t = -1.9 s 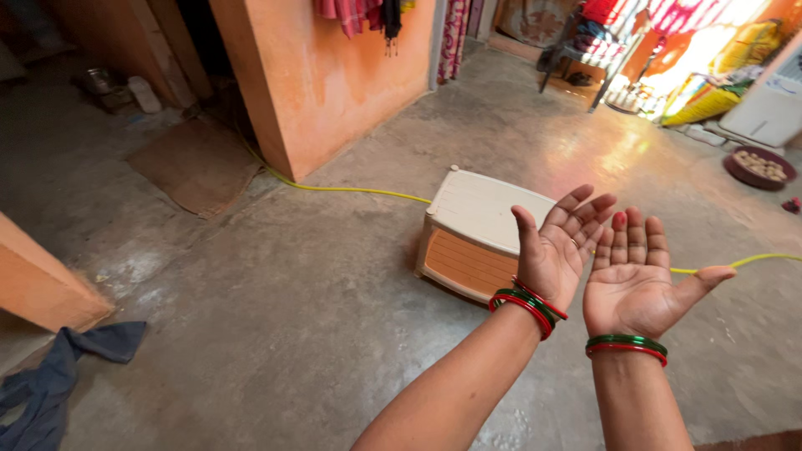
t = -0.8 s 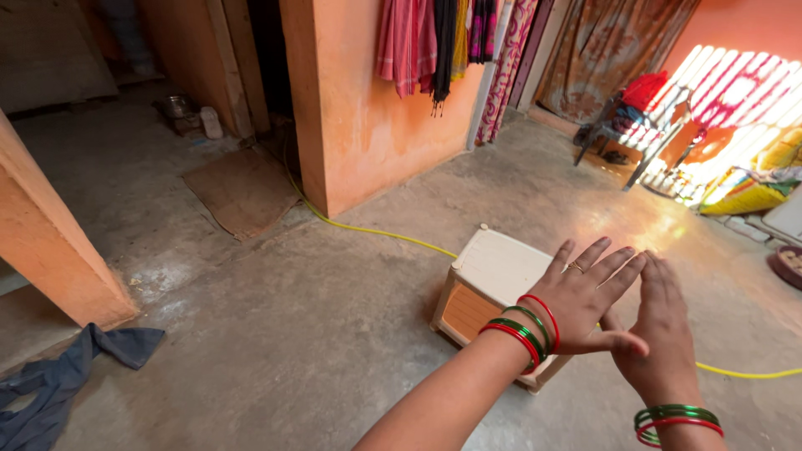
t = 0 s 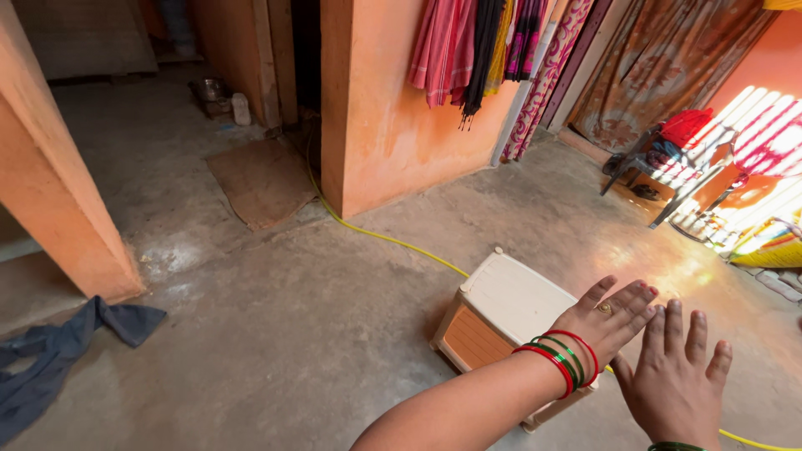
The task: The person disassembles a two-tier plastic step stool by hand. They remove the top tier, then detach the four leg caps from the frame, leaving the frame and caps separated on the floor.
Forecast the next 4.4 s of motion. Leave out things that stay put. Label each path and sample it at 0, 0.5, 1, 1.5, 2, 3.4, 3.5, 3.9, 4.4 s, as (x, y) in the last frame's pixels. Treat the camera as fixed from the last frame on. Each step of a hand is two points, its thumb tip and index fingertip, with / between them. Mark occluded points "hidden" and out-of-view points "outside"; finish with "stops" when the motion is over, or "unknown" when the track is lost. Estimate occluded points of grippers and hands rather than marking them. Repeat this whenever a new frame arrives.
two-tier beige plastic stool: (519, 328) (519, 328) (519, 328) (519, 328) (519, 328) (514, 356) (513, 356) (511, 363) (507, 365)
left hand: (617, 341)/(656, 303) (601, 213)/(607, 210) (526, 198)/(576, 200) (565, 278)/(583, 286) (528, 370)/(537, 337) (504, 365)/(515, 346) (507, 360)/(514, 346) stops
right hand: (619, 360)/(662, 312) (672, 262)/(623, 243) (648, 255)/(609, 235) (577, 298)/(578, 288) (536, 372)/(561, 353) (502, 377)/(529, 352) (507, 372)/(525, 349) (515, 374)/(520, 358) (514, 375)/(522, 359)

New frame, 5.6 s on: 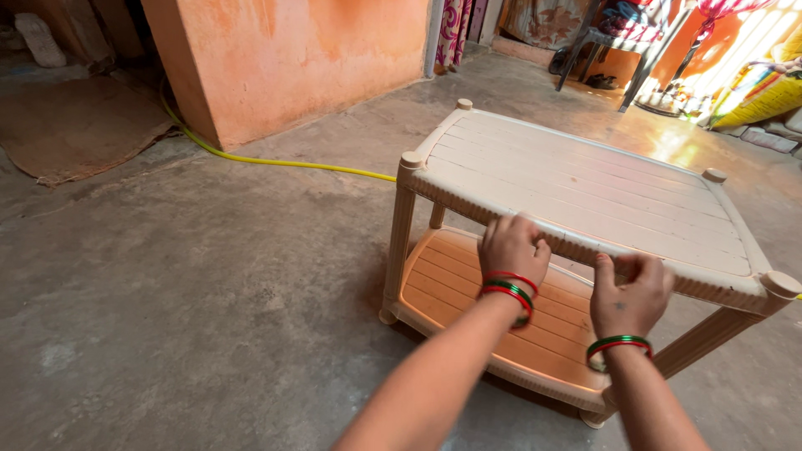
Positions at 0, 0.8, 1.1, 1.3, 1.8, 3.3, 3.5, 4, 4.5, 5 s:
two-tier beige plastic stool: (564, 248) (546, 252) (546, 250) (550, 246) (549, 240) (541, 247) (541, 247) (544, 238) (548, 246) (547, 234)
left hand: (543, 240)/(533, 232) (541, 216)/(512, 219) (548, 223)/(519, 214) (575, 219)/(537, 202) (536, 213)/(505, 205) (537, 218)/(455, 209) (532, 238)/(533, 197) (543, 222)/(549, 207) (552, 178)/(561, 156) (555, 174)/(567, 136)
right hand: (600, 256)/(623, 263) (600, 244)/(597, 242) (607, 247)/(613, 247) (629, 253)/(630, 241) (597, 232)/(613, 243) (605, 249)/(610, 265) (592, 277)/(651, 253) (603, 249)/(602, 225) (622, 204)/(614, 190) (557, 228)/(591, 181)

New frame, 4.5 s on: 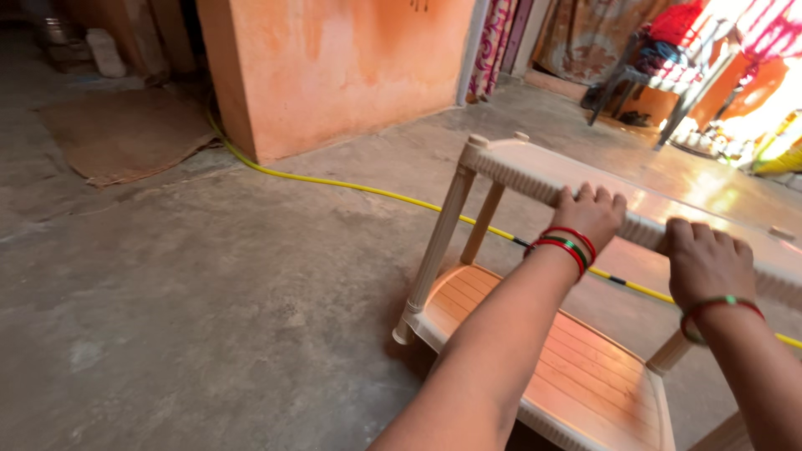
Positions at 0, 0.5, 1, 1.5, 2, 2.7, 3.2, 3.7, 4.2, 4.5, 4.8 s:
two-tier beige plastic stool: (599, 286) (596, 272) (597, 271) (589, 271) (570, 258) (584, 267) (593, 281) (587, 276) (565, 289) (551, 294) (541, 301)
left hand: (606, 215)/(616, 193) (607, 210)/(623, 172) (611, 217)/(630, 165) (609, 220)/(631, 171) (566, 359)/(573, 324) (540, 376)/(541, 372) (534, 391)/(536, 379) (554, 365)/(556, 360) (533, 403)/(535, 392) (530, 403)/(532, 393) (525, 418)/(527, 404)
right hand: (684, 248)/(674, 232) (607, 266)/(647, 221) (556, 414)/(562, 375) (570, 411)/(558, 376) (570, 391)/(567, 363) (570, 409)/(562, 372) (564, 416)/(558, 387) (588, 390)/(577, 365) (563, 430)/(559, 396) (553, 432)/(554, 398) (549, 446)/(549, 409)

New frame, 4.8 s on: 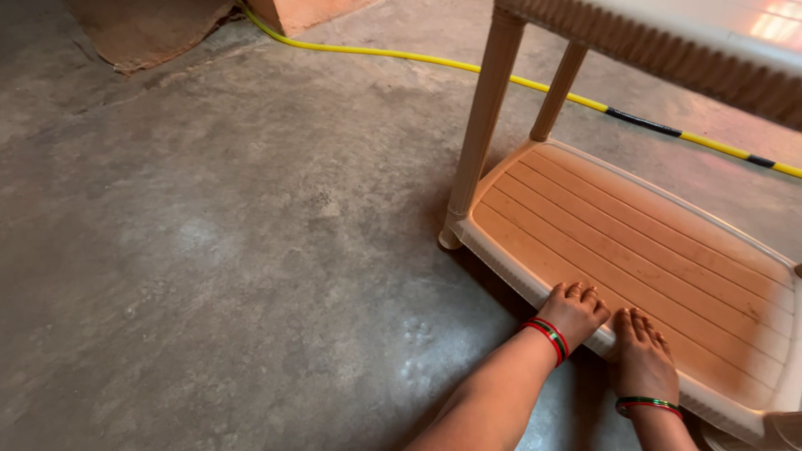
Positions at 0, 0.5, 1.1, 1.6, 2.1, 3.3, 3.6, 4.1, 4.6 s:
two-tier beige plastic stool: (645, 169) (651, 173) outside stops
left hand: (593, 318)/(597, 304) (590, 328)/(596, 303) (700, 405)/(734, 352) outside (777, 235)/outside outside outside (676, 271)/(764, 200) (529, 236)/(564, 150)
right hand: (621, 350)/(627, 311) (615, 348)/(620, 314) (702, 408)/(751, 354) outside outside outside outside (659, 286)/(785, 205) (526, 238)/(590, 151)

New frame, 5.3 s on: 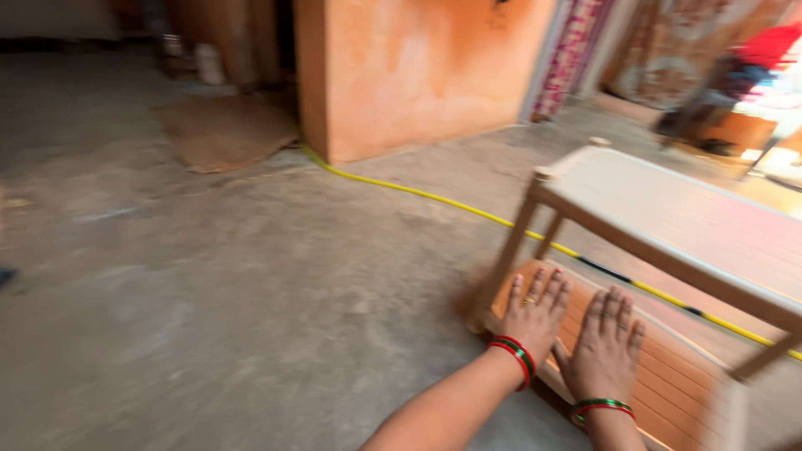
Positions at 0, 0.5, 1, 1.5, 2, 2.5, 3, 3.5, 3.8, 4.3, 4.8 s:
two-tier beige plastic stool: (645, 288) (645, 288) (645, 288) (678, 275) (672, 278) (692, 280) (722, 281) (728, 280) (724, 274) (742, 288) (735, 280)
left hand: (559, 329)/(569, 276) (672, 366)/(699, 304) (690, 322)/(711, 273) (696, 288)/(701, 268) (700, 285)/(699, 273) (693, 299)/(697, 271) (737, 301)/(762, 281) (738, 301)/(763, 284) (748, 354)/(758, 294) (699, 260)/(674, 237) outside/(790, 319)
right hand: (550, 334)/(606, 287) (667, 373)/(742, 332) (698, 342)/(743, 288) (724, 304)/(731, 278) (727, 303)/(733, 288) outside outside outside outside (734, 323)/(785, 315) (770, 354)/outside

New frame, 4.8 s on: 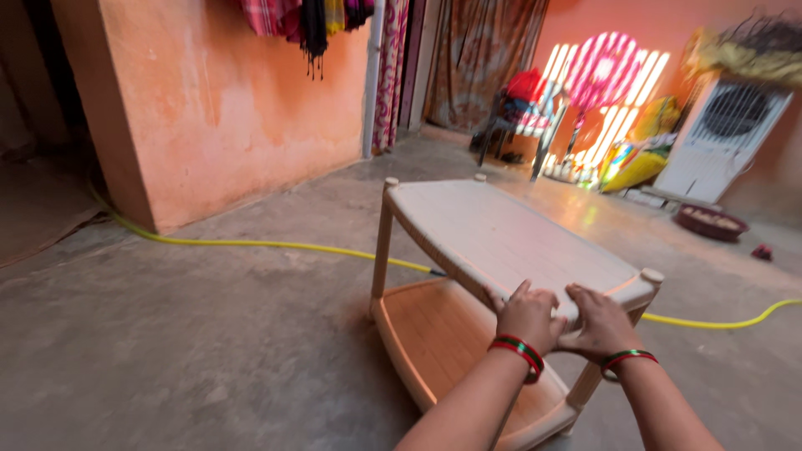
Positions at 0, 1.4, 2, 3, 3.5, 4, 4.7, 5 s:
two-tier beige plastic stool: (499, 301) (468, 297) (474, 305) (452, 302) (460, 309) (461, 299) (456, 316) (464, 321)
left hand: (562, 322)/(554, 309) (446, 289)/(457, 281) (500, 365)/(526, 291) (507, 297)/(490, 284) (446, 307)/(446, 291) (470, 309)/(458, 275) (396, 273)/(400, 258) (490, 309)/(494, 289)
right hand: (552, 337)/(569, 287) (516, 310)/(514, 291) (567, 332)/(579, 302) (481, 311)/(492, 275) (518, 325)/(517, 287) (514, 295)/(519, 285) (522, 309)/(518, 297) (594, 326)/(593, 305)

